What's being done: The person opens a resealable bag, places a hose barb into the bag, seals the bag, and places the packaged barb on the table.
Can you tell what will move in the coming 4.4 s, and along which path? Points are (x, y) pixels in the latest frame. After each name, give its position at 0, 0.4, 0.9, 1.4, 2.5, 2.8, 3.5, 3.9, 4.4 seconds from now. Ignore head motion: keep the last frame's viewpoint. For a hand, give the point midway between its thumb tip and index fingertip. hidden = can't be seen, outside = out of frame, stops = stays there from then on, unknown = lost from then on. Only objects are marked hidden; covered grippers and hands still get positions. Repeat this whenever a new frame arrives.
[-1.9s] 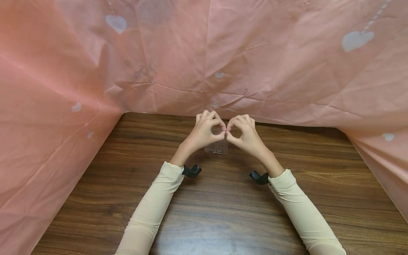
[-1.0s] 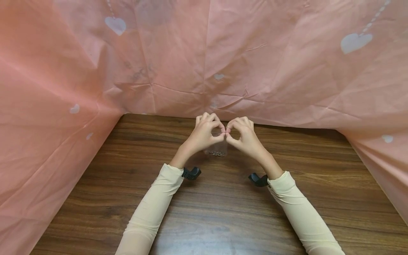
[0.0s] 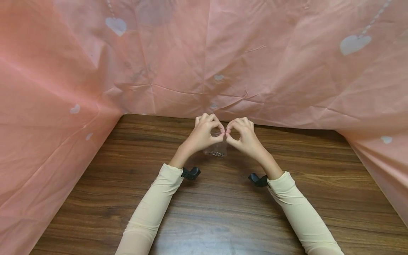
left hand: (227, 135) (226, 135) (225, 135) (225, 135) (222, 136) (221, 135) stops

